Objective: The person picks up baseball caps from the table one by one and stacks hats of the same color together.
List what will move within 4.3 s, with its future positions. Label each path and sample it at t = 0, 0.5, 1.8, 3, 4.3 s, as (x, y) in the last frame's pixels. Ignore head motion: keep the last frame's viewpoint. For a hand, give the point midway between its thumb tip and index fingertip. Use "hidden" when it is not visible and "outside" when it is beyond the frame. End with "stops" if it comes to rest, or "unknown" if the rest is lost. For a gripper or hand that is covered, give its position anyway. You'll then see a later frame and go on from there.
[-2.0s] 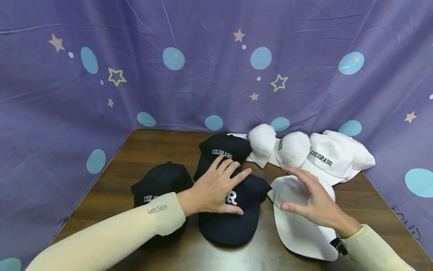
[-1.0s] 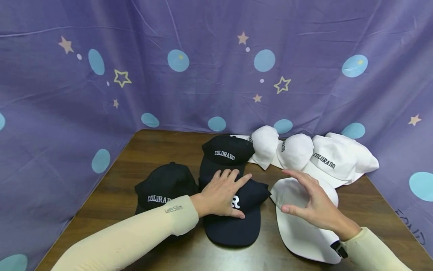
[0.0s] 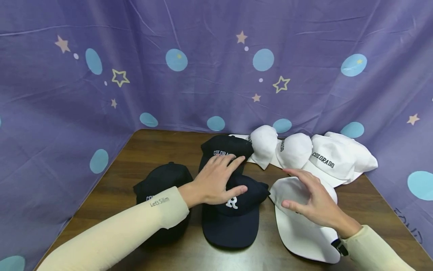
black COLORADO cap: (225, 149) (225, 149) (231, 155) (228, 153) (218, 133)
left hand: (241, 172) (234, 151) (229, 139) (223, 137) (215, 115)

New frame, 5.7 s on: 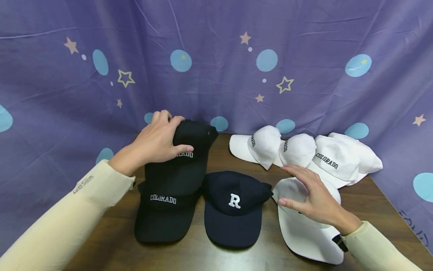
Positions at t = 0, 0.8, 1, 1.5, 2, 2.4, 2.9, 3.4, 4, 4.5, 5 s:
black COLORADO cap: (181, 157) (169, 187) (169, 192) (167, 200) (167, 202) (167, 202) (157, 199) stops
left hand: (183, 134) (174, 161) (171, 166) (167, 175) (167, 177) (167, 177) (167, 177) (172, 172) (197, 169) (213, 173) (223, 178)
right hand: (276, 185) (274, 184) (275, 184) (274, 185) (274, 187) (275, 187) (275, 187) (276, 186) (281, 183) (281, 173) (279, 157)

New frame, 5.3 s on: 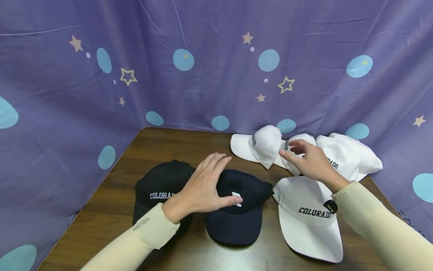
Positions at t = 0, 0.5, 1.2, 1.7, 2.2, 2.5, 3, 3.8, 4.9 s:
white COLORADO cap: (261, 145) (261, 145) (261, 145) (261, 145) (261, 145) (259, 145) (260, 145) (269, 137) (290, 146)
left hand: (231, 178) (240, 180) (245, 183) (251, 190) unknown
right hand: (279, 148) (273, 142) (269, 138) (270, 144) (269, 143) (269, 140) (268, 136) (278, 125) (311, 135)

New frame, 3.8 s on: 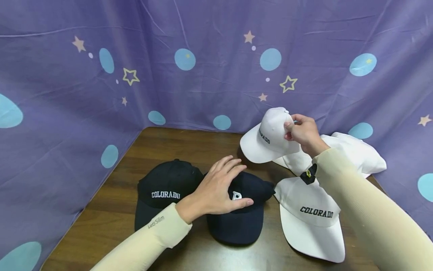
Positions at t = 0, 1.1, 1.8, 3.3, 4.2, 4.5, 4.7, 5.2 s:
white COLORADO cap: (271, 136) (291, 145) (304, 162) (313, 213) stops
left hand: (244, 183) (237, 182) (236, 182) (236, 184) (237, 184) (240, 186) (242, 187) (245, 188)
right hand: (280, 124) (313, 134) (332, 148) (323, 186) (321, 180) (322, 172) (319, 163) (309, 148)

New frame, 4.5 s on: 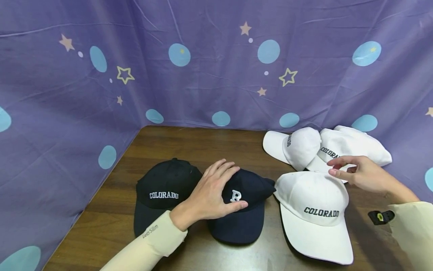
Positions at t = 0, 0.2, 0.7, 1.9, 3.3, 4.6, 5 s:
white COLORADO cap: (297, 148) (297, 148) (297, 148) (296, 147) (303, 143) (312, 135) (314, 147)
left hand: (238, 185) (241, 186) (243, 187) (252, 195) (248, 190) (240, 187) (240, 187)
right hand: (324, 168) (321, 159) (311, 143) (310, 150) (308, 131) (339, 121) (346, 128)

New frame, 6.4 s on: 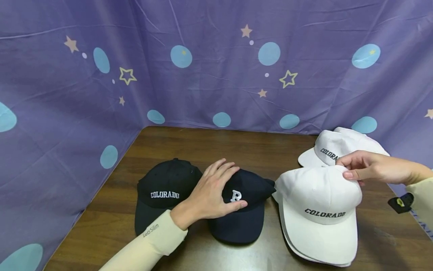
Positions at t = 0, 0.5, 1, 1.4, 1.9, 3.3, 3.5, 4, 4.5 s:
white COLORADO cap: (332, 151) (332, 151) (332, 151) (332, 151) (332, 151) (335, 153) (339, 150) (348, 143) (362, 134)
right hand: (341, 179) (325, 190) (322, 185) (326, 177) (350, 154) (355, 152) (359, 148) (371, 141) (387, 130)

